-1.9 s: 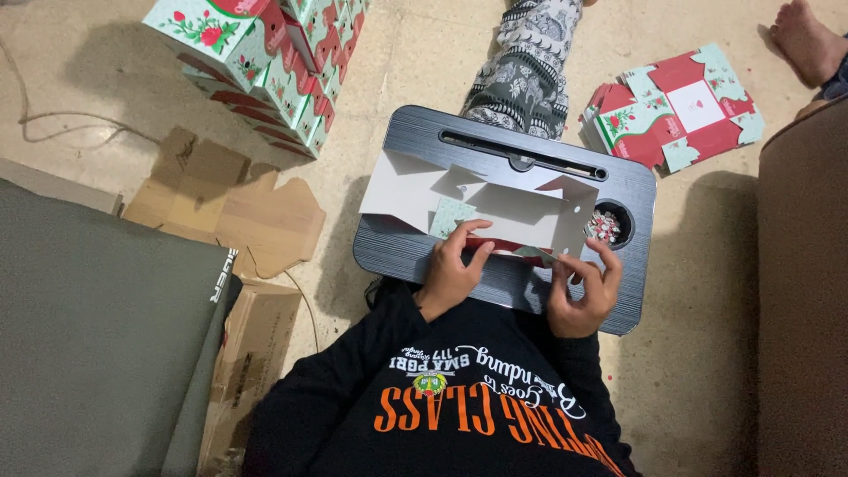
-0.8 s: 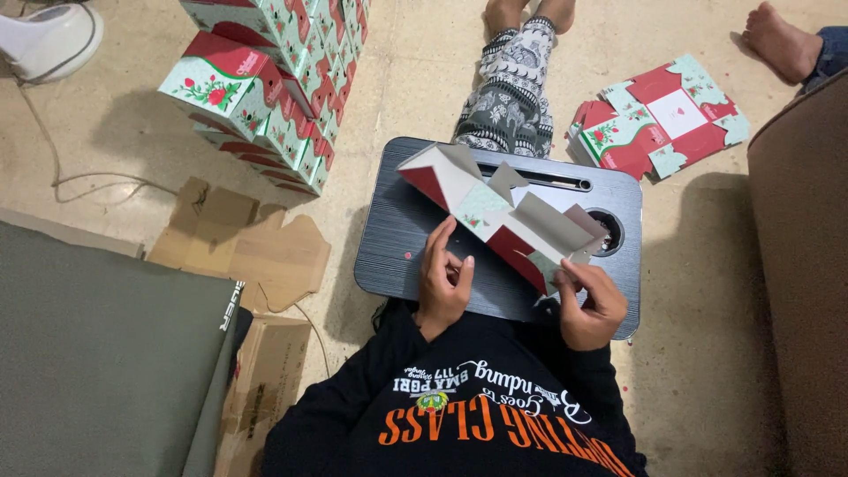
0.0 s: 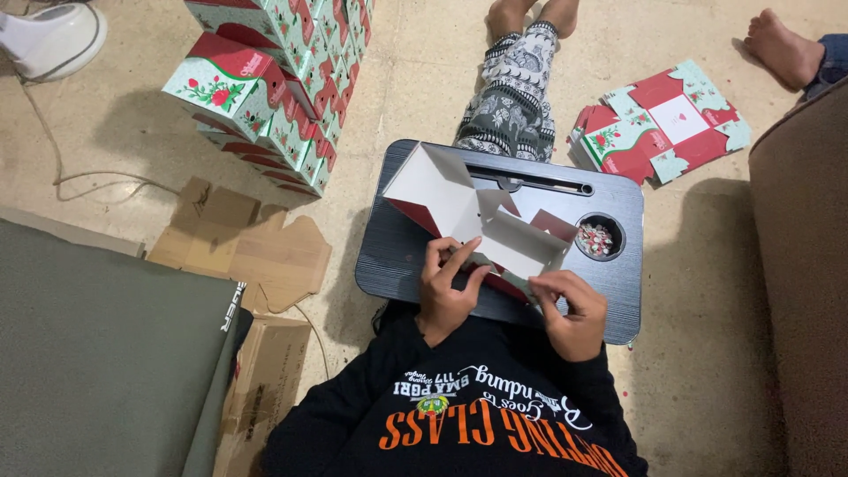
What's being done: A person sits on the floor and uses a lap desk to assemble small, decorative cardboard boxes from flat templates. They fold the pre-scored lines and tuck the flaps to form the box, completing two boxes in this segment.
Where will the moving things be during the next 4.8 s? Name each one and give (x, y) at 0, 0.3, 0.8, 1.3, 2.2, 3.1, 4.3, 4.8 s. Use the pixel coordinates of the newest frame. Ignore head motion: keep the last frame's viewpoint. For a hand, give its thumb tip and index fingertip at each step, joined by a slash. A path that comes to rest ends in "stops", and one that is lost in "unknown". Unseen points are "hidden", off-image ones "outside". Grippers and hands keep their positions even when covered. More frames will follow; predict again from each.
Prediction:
red and mint floral cardboard box: (493, 232) (500, 225) (523, 226) (521, 242) (497, 222) (506, 231) (506, 241) (516, 245)
left hand: (488, 266)/(478, 237) (487, 269)/(491, 248) (480, 272)/(511, 259) (468, 253)/(487, 244) (503, 260)/(485, 272) (501, 274)/(500, 265) (511, 277)/(509, 266) (514, 264)/(499, 248)
right hand: (529, 284)/(527, 278) (520, 287)/(519, 282) (515, 282)/(514, 277) (549, 268)/(570, 241) (537, 263)/(530, 251) (518, 269)/(526, 253) (525, 274)/(531, 276) (539, 269)/(545, 273)

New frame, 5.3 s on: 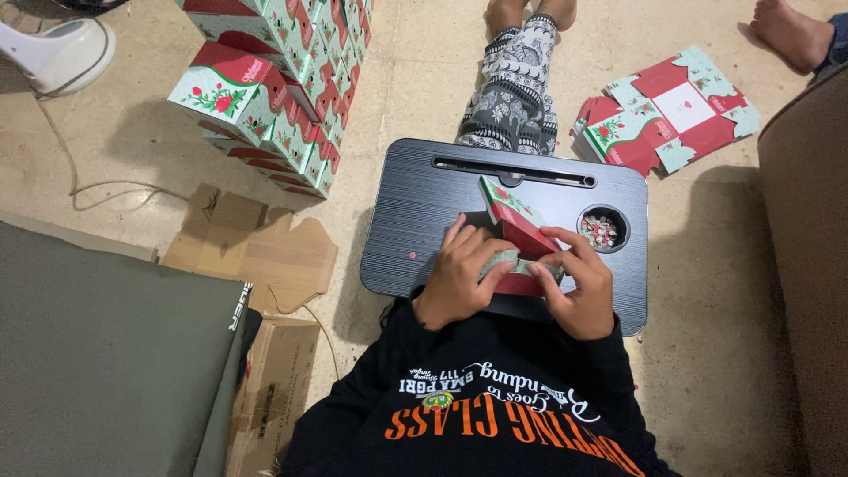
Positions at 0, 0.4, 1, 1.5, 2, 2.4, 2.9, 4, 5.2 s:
red and mint floral cardboard box: (514, 241) (517, 239) (523, 216) (535, 232) (517, 240) (513, 235) (511, 237) (514, 226) (512, 228)
left hand: (514, 264)/(513, 249) (522, 273)/(523, 257) (535, 295)/(544, 258) (516, 272)/(523, 266) (484, 240)/(487, 210) (468, 236)/(483, 210) (467, 233)/(483, 207) (485, 255)/(485, 243) (495, 287)/(478, 199)
right hand: (530, 263)/(535, 266) (529, 262)/(534, 265) (544, 254)/(570, 224) (558, 240)/(579, 209) (544, 250)/(551, 218) (545, 253)/(548, 216) (542, 251)/(546, 215) (538, 267)/(541, 249) (517, 277)/(544, 223)

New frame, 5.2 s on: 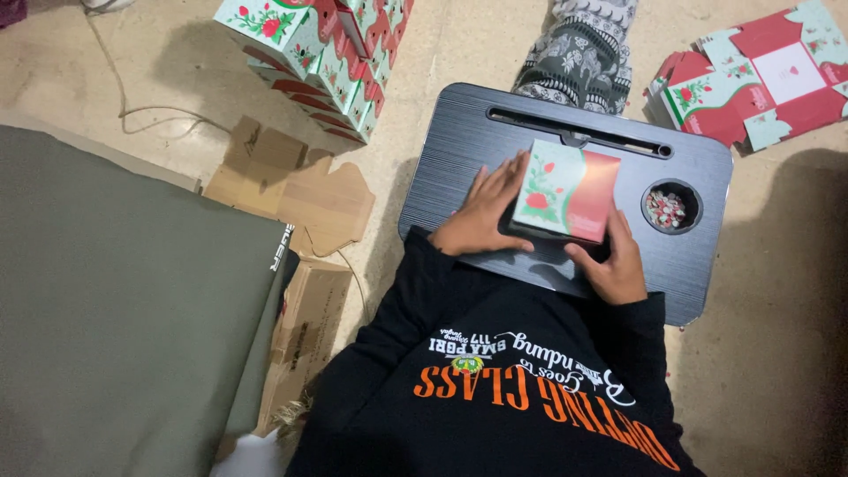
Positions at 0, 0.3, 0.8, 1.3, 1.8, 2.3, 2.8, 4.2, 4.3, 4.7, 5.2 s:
red and mint floral cardboard box: (566, 193) (596, 207) (592, 205) (592, 206) (590, 207) (591, 207) (590, 212) (589, 205) (589, 204) (588, 201) (573, 202)
red and mint floral cardboard box: (276, 20) (276, 20) (279, 8) (269, 9) (269, 4) outside stops
left hand: (537, 255)/(532, 157) (510, 210)/(497, 125) (304, 60)/outside (297, 50)/(214, 28) (285, 39)/(227, 43) (289, 62)/(234, 71) (554, 277)/(559, 154) (567, 272)/(568, 173) (568, 271)/(566, 171) (578, 254)/(556, 150) (547, 263)/(551, 167)
right hand: (562, 247)/(602, 191) (622, 229)/(656, 189) (615, 229)/(641, 191) (616, 229)/(642, 191) (614, 231)/(639, 193) (616, 229)/(641, 191) (644, 232)/(644, 199) (637, 231)/(634, 202) (643, 229)/(637, 201) (641, 232)/(637, 204) (622, 243)/(617, 204)

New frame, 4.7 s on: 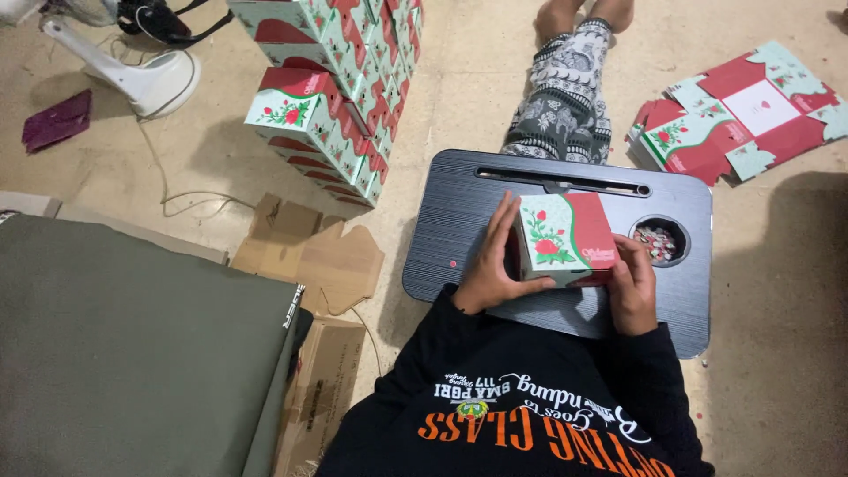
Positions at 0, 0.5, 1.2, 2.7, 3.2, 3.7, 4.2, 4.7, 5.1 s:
red and mint floral cardboard box: (566, 238) (552, 240) (396, 186) (240, 77) (249, 78) (256, 72) (209, 131) stops
left hand: (556, 287)/(524, 196) (533, 299)/(524, 212) (429, 235)/(379, 172) (291, 95)/(224, 77) (298, 96)/(234, 78) (302, 96)/(220, 84) (404, 161)/(384, 147) (530, 184)/(531, 160) (557, 202)/(548, 183)
right hand: (624, 263)/(618, 238) (602, 274)/(595, 239) (593, 263)/(582, 237) (578, 259)/(572, 243) (576, 259)/(571, 243) (575, 258)/(570, 242) (567, 257)/(561, 239) (554, 115)/(558, 101) (561, 142)/(593, 89)

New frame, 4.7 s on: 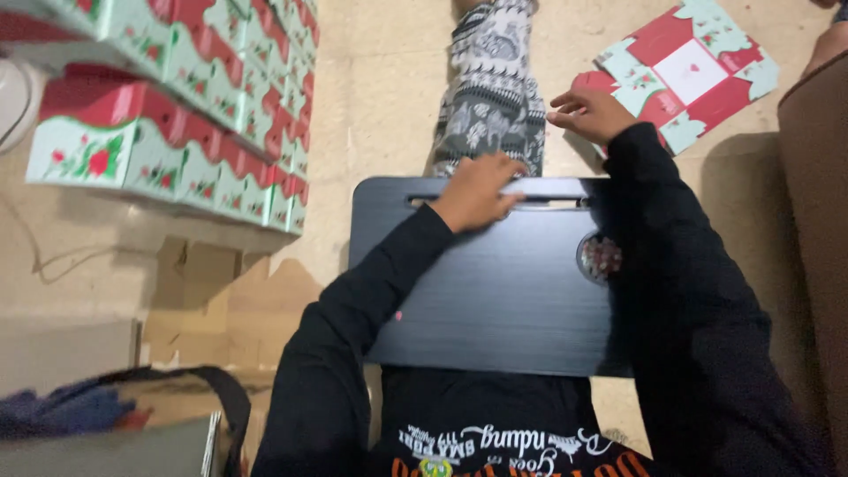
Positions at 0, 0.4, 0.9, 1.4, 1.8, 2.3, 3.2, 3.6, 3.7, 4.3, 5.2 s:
flat red and mint box template: (678, 77) (678, 77) (678, 77) (666, 80) (666, 96) (700, 72) (506, 301) (533, 317) (535, 316) (513, 337) (493, 335)
left hand: (522, 196)/(524, 170) (550, 217)/(541, 195) (557, 219)/(547, 198) (556, 227)/(548, 202) (552, 236)/(546, 210) (525, 240)/(525, 217) (526, 191)/(539, 148) (433, 173)/(447, 162) (448, 222)/(463, 194) (536, 373)/(543, 321) (493, 305)/(502, 264)
right hand: (549, 120)/(553, 105) (553, 146)/(587, 92) (577, 141)/(596, 105) (574, 139)/(597, 109) (595, 138)/(603, 119) (668, 119)/(667, 102) (650, 292)/(649, 256) (679, 305)/(667, 303) (684, 304)/(677, 306) (654, 318)/(653, 340) (552, 311)/(543, 309)

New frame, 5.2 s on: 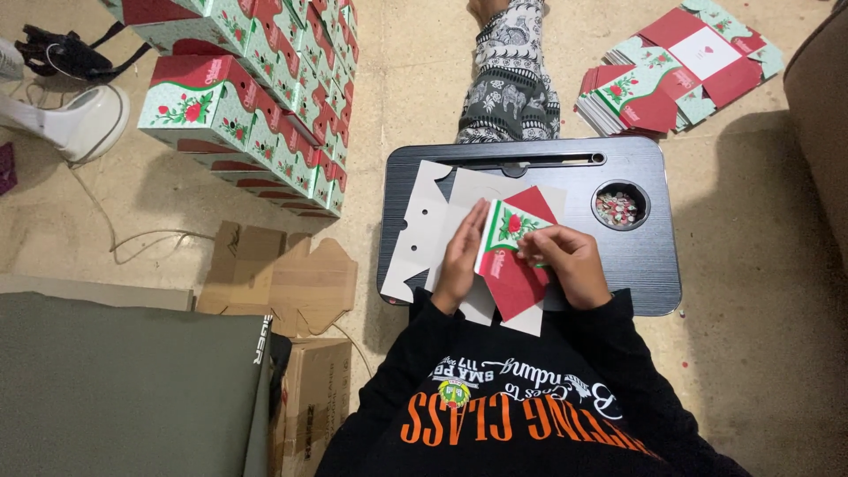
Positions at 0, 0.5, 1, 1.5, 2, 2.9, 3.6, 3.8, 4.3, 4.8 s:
flat red and mint box template: (480, 245) (475, 243) (472, 239) (471, 238) (470, 238) (475, 244) (504, 232) (495, 224) (465, 227) (449, 227)
left hand: (479, 233)/(482, 202) (481, 245)/(482, 210) (511, 257)/(473, 212) (509, 259)/(474, 212) (510, 259)/(474, 212) (496, 256)/(471, 204) (484, 259)/(470, 224) (461, 249)/(470, 228) (430, 223)/(414, 215) (487, 258)/(487, 224)
right hand: (534, 235)/(527, 236) (525, 247)/(517, 251) (529, 282)/(542, 296) (546, 257)/(549, 262) (548, 226)/(548, 226) (577, 273)/(576, 261) (526, 284)/(531, 243) (527, 270)/(526, 225) (507, 282)/(497, 246) (497, 297)/(488, 278)

